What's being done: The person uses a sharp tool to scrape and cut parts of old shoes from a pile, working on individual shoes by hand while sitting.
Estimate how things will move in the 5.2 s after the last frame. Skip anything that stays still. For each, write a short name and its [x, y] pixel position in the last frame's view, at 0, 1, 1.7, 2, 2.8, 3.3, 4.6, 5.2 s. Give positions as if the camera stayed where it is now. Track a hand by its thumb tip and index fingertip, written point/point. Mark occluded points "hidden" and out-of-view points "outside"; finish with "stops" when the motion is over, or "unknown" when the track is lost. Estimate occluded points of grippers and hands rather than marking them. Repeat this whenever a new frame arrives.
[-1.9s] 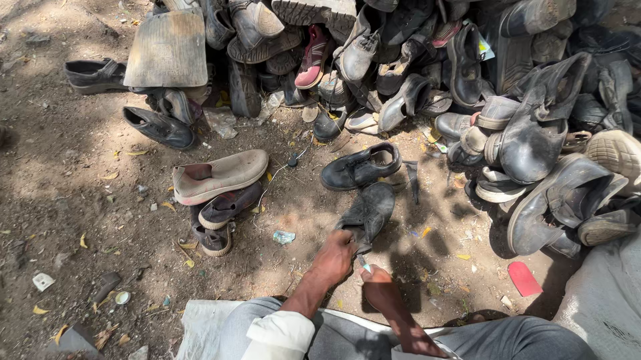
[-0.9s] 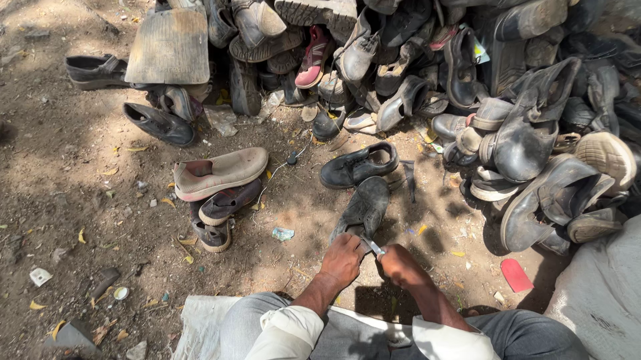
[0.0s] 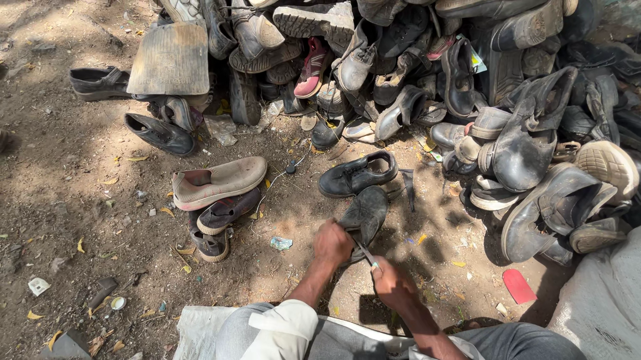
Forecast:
knife with teal handle: [370, 259] [360, 257] [361, 263] [352, 259] [348, 282] [344, 276] stops
dusty grey-black shoe (upper): [366, 217] [352, 226] [358, 219] [355, 215] [352, 211] [347, 204] [332, 199] [329, 199]
left hand: [340, 231]/[340, 238] [194, 319]/[177, 306] [349, 260]/[348, 249] [353, 258]/[351, 250] [357, 245]/[358, 239] [362, 239]/[360, 234] [354, 226]/[351, 226] [355, 218]/[356, 222]
right hand: [378, 269]/[374, 257] [361, 262]/[361, 249] [361, 263]/[356, 261] [353, 262]/[348, 260] [343, 291]/[339, 298] [338, 281]/[332, 285] [335, 277]/[335, 280] [337, 280]/[345, 276]

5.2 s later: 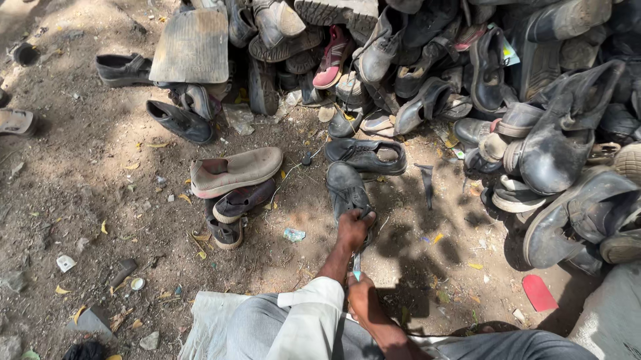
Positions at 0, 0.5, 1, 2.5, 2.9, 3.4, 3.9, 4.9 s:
knife with teal handle: [357, 269] [370, 268] [376, 246] [359, 248] [374, 257] [366, 244] [363, 256] [356, 269]
dusty grey-black shoe (upper): [349, 195] [322, 216] [323, 220] [321, 222] [327, 240] [338, 229] [329, 230] [329, 231]
left hand: [373, 215]/[374, 220] [372, 249]/[362, 246] [366, 237]/[367, 230] [361, 216]/[362, 211] [369, 209]/[369, 209] [360, 231]/[356, 230] [356, 224]/[353, 221] [356, 219]/[352, 223]
right hand: [352, 277]/[360, 273] [366, 274]/[371, 274] [373, 250]/[376, 248] [354, 248]/[355, 253] [371, 262]/[379, 262] [370, 252]/[372, 262] [360, 256]/[360, 267] [352, 276]/[354, 289]

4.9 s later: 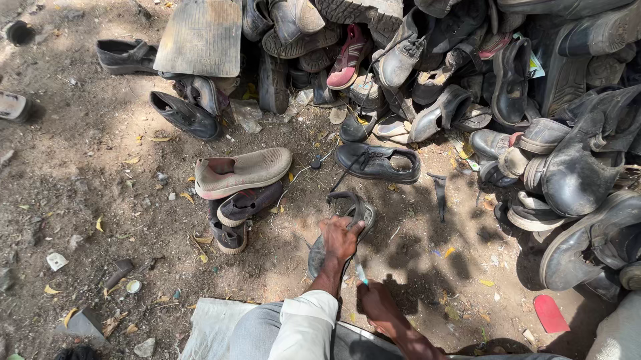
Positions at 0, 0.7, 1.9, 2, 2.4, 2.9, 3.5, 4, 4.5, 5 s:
knife with teal handle: [362, 275] [367, 270] [361, 299] [363, 299] [371, 301] [379, 288] [388, 273] [393, 273] [391, 270] [373, 292]
dusty grey-black shoe (upper): [335, 235] [342, 231] [344, 230] [344, 231] [344, 225] [345, 230] [365, 243] [338, 244] [339, 239] [340, 239]
left hand: [364, 224]/[359, 227] [366, 214]/[361, 217] [362, 219]/[358, 228] [359, 218]/[356, 226] [358, 211]/[356, 219] [355, 204]/[354, 212] [358, 224]/[339, 211] [379, 262]/[381, 237] [385, 245]/[379, 239] [380, 233]/[378, 231]
right hand: [358, 281]/[358, 295] [369, 275]/[371, 277] [356, 300]/[355, 313] [355, 288]/[353, 305] [362, 291]/[362, 301] [353, 305]/[347, 321] [381, 272]/[383, 275] [393, 278]/[401, 270] [389, 278]/[390, 288] [369, 300]/[369, 307]

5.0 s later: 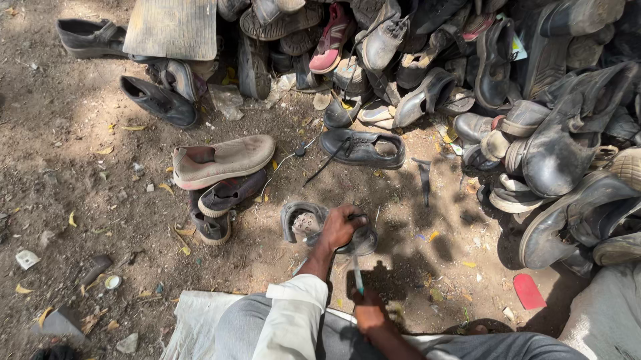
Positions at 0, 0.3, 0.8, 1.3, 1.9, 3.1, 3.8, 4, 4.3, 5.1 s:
knife with teal handle: [359, 279] [357, 265] [365, 252] [364, 247] [361, 251] [352, 270] [343, 288] [344, 295] [414, 264] [388, 266]
dusty grey-black shoe (upper): [324, 228] [324, 230] [334, 240] [336, 233] [336, 227] [336, 230] [351, 234] [360, 237] [299, 195] outside
left hand: [365, 221]/[363, 218] [361, 214]/[358, 218] [365, 203]/[349, 202] [380, 227]/[367, 207] [384, 226]/[363, 206] [386, 218]/[366, 204] [366, 247]/[350, 208] [360, 266]/[348, 216] [301, 228]/[272, 179] [160, 338]/[118, 329]
right hand: [354, 287]/[354, 294] [348, 271]/[345, 284] [360, 255]/[362, 263] [360, 248]/[360, 252] [354, 255]/[354, 264] [351, 279]/[351, 284] [345, 302]/[348, 311] [350, 306]/[357, 304] [421, 284]/[427, 287] [398, 281]/[403, 278]

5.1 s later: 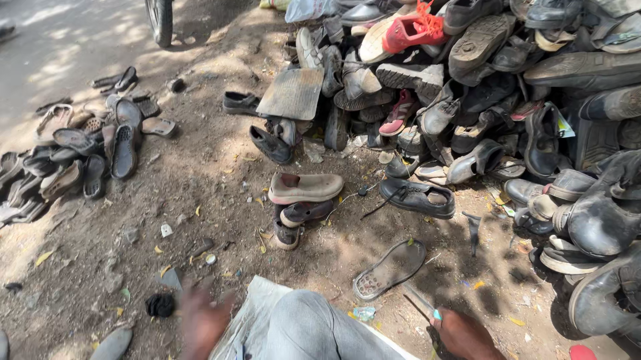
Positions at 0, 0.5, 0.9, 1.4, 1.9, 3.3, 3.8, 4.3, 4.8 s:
knife with teal handle: [425, 303] [419, 293] [404, 294] [404, 296] [405, 312] [396, 267] [391, 272] [393, 273] [400, 281]
worn grey shoe sole: [390, 269] [393, 262] [326, 187] hidden hidden hidden hidden hidden hidden
black lace-up shoe: [417, 198] [417, 198] [417, 198] [423, 185] [409, 221] [410, 251] [406, 252] [408, 249] [409, 245]
left hand: [234, 294]/[210, 279] [386, 295]/[382, 258] [318, 201]/[312, 194] [453, 198]/[441, 186] [396, 257]/[395, 246] [385, 274]/[390, 272] [385, 275]/[384, 274] [390, 272]/[387, 271] [394, 269]/[392, 268]
right hand: [433, 319]/[439, 320] [427, 311]/[433, 312] [416, 308]/[424, 308] [414, 310]/[420, 311] [422, 323]/[425, 326] [404, 289]/[400, 286] [397, 294]/[400, 292] [397, 291]/[400, 290] [397, 292]/[401, 296]

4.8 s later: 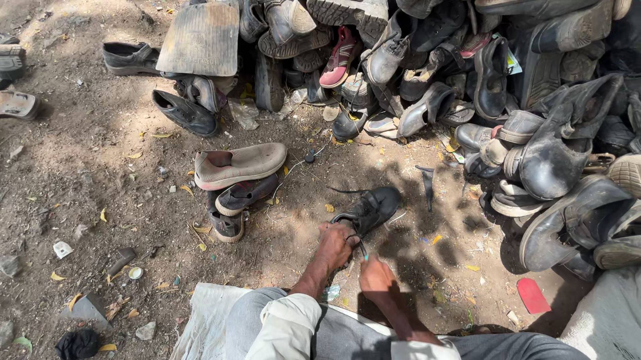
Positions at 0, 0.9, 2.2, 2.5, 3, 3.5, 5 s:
knife with teal handle: [364, 251] [350, 273] [360, 247] [357, 264] [355, 257] [355, 263] [372, 248]
black lace-up shoe: [368, 213] [368, 214] [348, 187] [348, 188] [346, 184] [344, 186] [351, 196]
left hand: [356, 241]/[354, 240] [353, 229]/[351, 230] [373, 225]/[369, 227] [370, 221]/[365, 228] [368, 218]/[363, 225] [363, 215]/[362, 220] [344, 234]/[344, 222]
right hand: [362, 263]/[367, 265] [345, 277]/[342, 280] [356, 254]/[351, 261] [351, 268]/[349, 275] [348, 270]/[343, 279] [348, 281]/[348, 280] [375, 255]/[376, 243]

